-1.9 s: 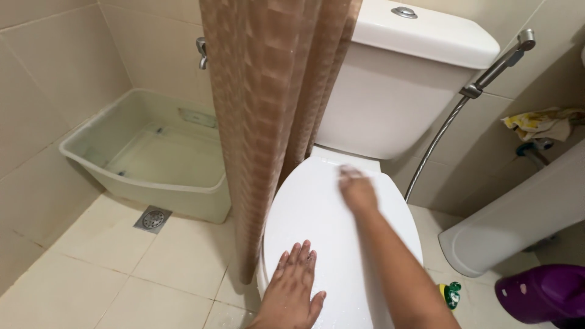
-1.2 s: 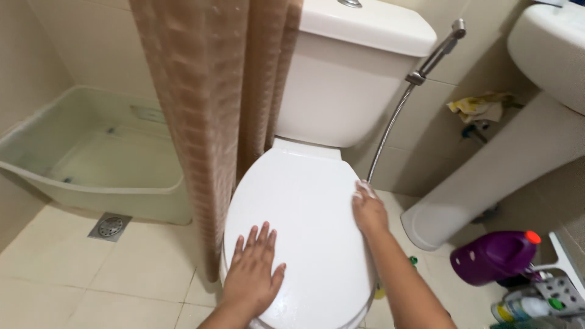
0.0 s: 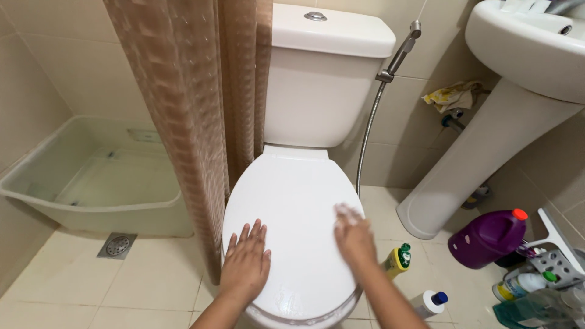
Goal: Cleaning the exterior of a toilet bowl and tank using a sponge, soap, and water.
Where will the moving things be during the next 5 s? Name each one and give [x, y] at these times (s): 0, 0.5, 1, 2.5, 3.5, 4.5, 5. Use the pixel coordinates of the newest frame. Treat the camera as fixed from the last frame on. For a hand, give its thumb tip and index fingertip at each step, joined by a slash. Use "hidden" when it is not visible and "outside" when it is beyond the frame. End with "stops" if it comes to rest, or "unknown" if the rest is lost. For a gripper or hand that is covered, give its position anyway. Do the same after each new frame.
orange and green sponge: [348, 219] [350, 200] [277, 153] [317, 205] [320, 190] [369, 184] [372, 174]
yellow soap bottle with green cap: [396, 262] [396, 262] [396, 262] [396, 262] [397, 258] [494, 118] [500, 75]
left hand: [267, 251]/[262, 227] [269, 259]/[263, 228] [274, 260]/[268, 230] [267, 235]/[253, 209] [314, 200]/[314, 183] [353, 181]/[364, 177] [355, 172]/[371, 165]
right hand: [339, 226]/[336, 210] [338, 202]/[341, 189] [270, 152]/[274, 152] [301, 210]/[308, 193] [380, 262]/[412, 264] [445, 141]/[436, 127] [418, 126]/[399, 119]

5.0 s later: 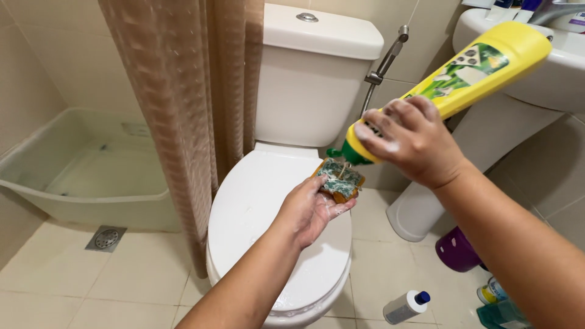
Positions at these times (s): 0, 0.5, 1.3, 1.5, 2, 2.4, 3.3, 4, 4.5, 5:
orange and green sponge: [339, 179] [320, 179] [306, 173] [308, 176] [309, 185] [313, 180] [308, 158] [293, 152] [337, 88] [341, 15]
yellow soap bottle with green cap: [448, 90] [388, 185] [378, 264] [379, 265] [379, 265] [379, 265] [379, 265] [379, 265] [379, 265] hidden
peach plastic water dipper: hidden hidden hidden hidden outside outside [419, 192] hidden hidden hidden
left hand: [322, 176]/[340, 170] [322, 182]/[318, 174] [309, 172]/[304, 171] [313, 175]/[307, 174] [312, 184]/[309, 176] [314, 181]/[308, 175] [308, 151]/[302, 154] [292, 145]/[286, 145] [334, 71]/[326, 81] [323, 32]/[316, 22]
right hand: [379, 134]/[360, 127] [382, 176]/[401, 158] [378, 260]/[394, 256] [412, 275]/[420, 279] outside outside [456, 231]/[448, 232] unknown

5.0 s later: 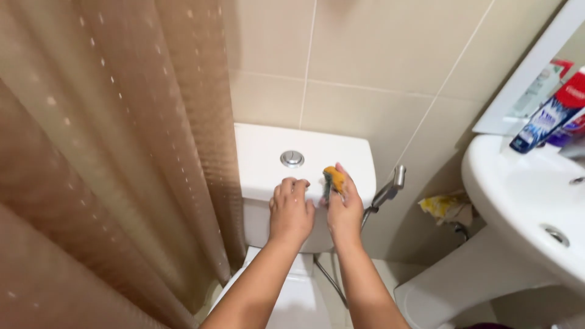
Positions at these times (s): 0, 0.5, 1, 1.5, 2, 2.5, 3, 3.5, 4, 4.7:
orange and green sponge: [334, 182] [357, 175] [360, 186] [360, 201] [342, 200] [347, 202] [366, 179] [254, 160] [385, 173] [265, 195]
brown shower curtain: [114, 164] [114, 164] [114, 164] [114, 164] [114, 164] [114, 164] [114, 164] [79, 155] [91, 160] [82, 171]
left hand: [311, 203]/[306, 185] [303, 204]/[291, 181] [305, 211]/[289, 185] [309, 216]/[294, 187] [304, 213]/[289, 187] [304, 214]/[289, 187] [288, 218]/[281, 191] [245, 225]/[227, 192] [244, 221]/[232, 201] [221, 203]/[213, 200]
right hand: [331, 191]/[335, 167] [338, 184]/[345, 171] [347, 194]/[351, 177] [347, 203]/[349, 189] [333, 198]/[335, 185] [333, 199]/[336, 187] [350, 184]/[354, 174] [245, 163]/[250, 152] [368, 170]/[372, 160] [258, 204]/[255, 188]

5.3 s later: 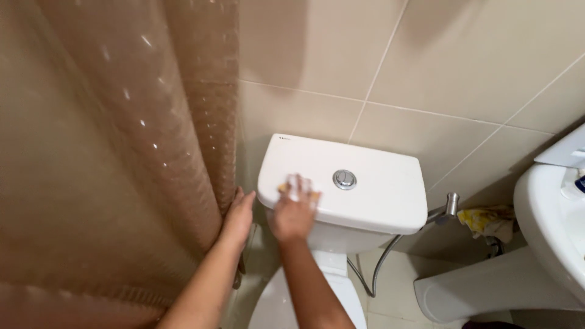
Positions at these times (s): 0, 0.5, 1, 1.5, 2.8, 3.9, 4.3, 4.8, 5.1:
orange and green sponge: [298, 191] [392, 214] [297, 190] [384, 206] [416, 217] [314, 148] [269, 154] [382, 154] [325, 141]
brown shower curtain: [114, 160] [137, 172] [132, 177] [136, 170] [116, 166] [102, 182] [112, 180] [118, 176] [96, 182]
left hand: [252, 192]/[241, 186] [242, 194]/[231, 188] [245, 191]/[233, 187] [222, 187]/[216, 182] [217, 188]/[208, 179] [206, 189]/[197, 181] [206, 191]/[198, 181] [211, 190]/[204, 180] [205, 190]/[200, 180]
right hand: [280, 199]/[289, 181] [379, 216]/[378, 207] [280, 193]/[289, 178] [365, 209]/[364, 201] [396, 213]/[399, 202] [293, 146]/[297, 139] [266, 160]/[265, 158] [380, 158]/[383, 157] [330, 137]/[322, 142]

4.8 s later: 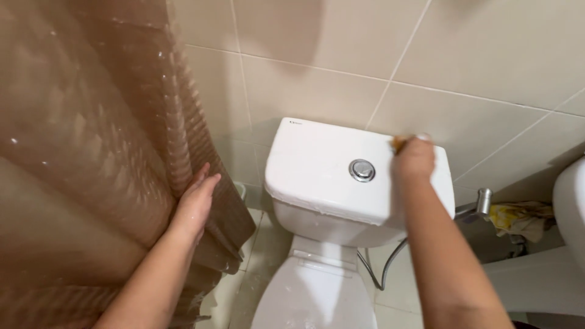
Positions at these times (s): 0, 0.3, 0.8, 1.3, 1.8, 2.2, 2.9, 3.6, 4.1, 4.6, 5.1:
orange and green sponge: [405, 143] [342, 126] [382, 132] [413, 189] [432, 174] [377, 205] [447, 237] [290, 190] [425, 211] [322, 189] [422, 218]
brown shower curtain: [105, 160] [85, 168] [112, 164] [121, 155] [127, 167] [132, 166] [153, 184] [162, 205] [180, 211] [163, 219] [182, 236]
left hand: [216, 177]/[210, 165] [210, 177]/[205, 165] [212, 174]/[207, 161] [225, 175]/[218, 162] [222, 176]/[215, 163] [218, 172]/[212, 157] [215, 175]/[206, 159] [227, 180]/[214, 160] [213, 181]/[205, 161] [215, 185]/[205, 165] [234, 189]/[218, 164]
right hand: [403, 148]/[406, 147] [349, 123]/[339, 128] [378, 134]/[376, 132] [414, 197]/[418, 187] [434, 180]/[436, 172] [370, 218]/[369, 207] [432, 237]/[446, 232] [283, 202]/[281, 190] [407, 214]/[412, 207] [312, 206]/[308, 192] [413, 222]/[428, 217]

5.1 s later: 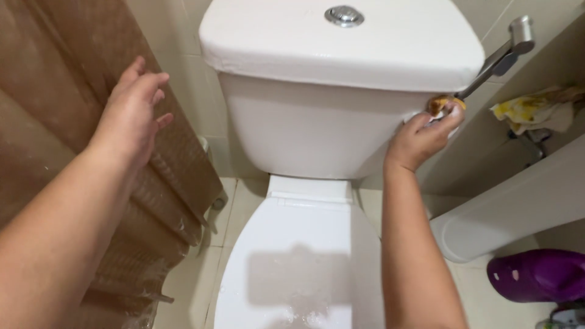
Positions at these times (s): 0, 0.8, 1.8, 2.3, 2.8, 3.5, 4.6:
orange and green sponge: [444, 106] [404, 99] [363, 95] [368, 93] [266, 88] [270, 103] [289, 101]
brown shower curtain: [87, 164] [140, 209] [43, 144] [37, 161] [41, 171] [49, 170] [73, 175]
left hand: [161, 77]/[140, 60] [151, 87]/[142, 63] [114, 82]/[93, 60] [117, 85]/[97, 60] [113, 87]/[95, 61] [120, 90]/[104, 64] [203, 87]/[184, 56]
right hand: [432, 118]/[454, 100] [385, 112]/[394, 96] [344, 106]/[349, 94] [358, 108]/[354, 97] [261, 108]/[257, 91] [264, 122]/[260, 108] [282, 124]/[274, 112]

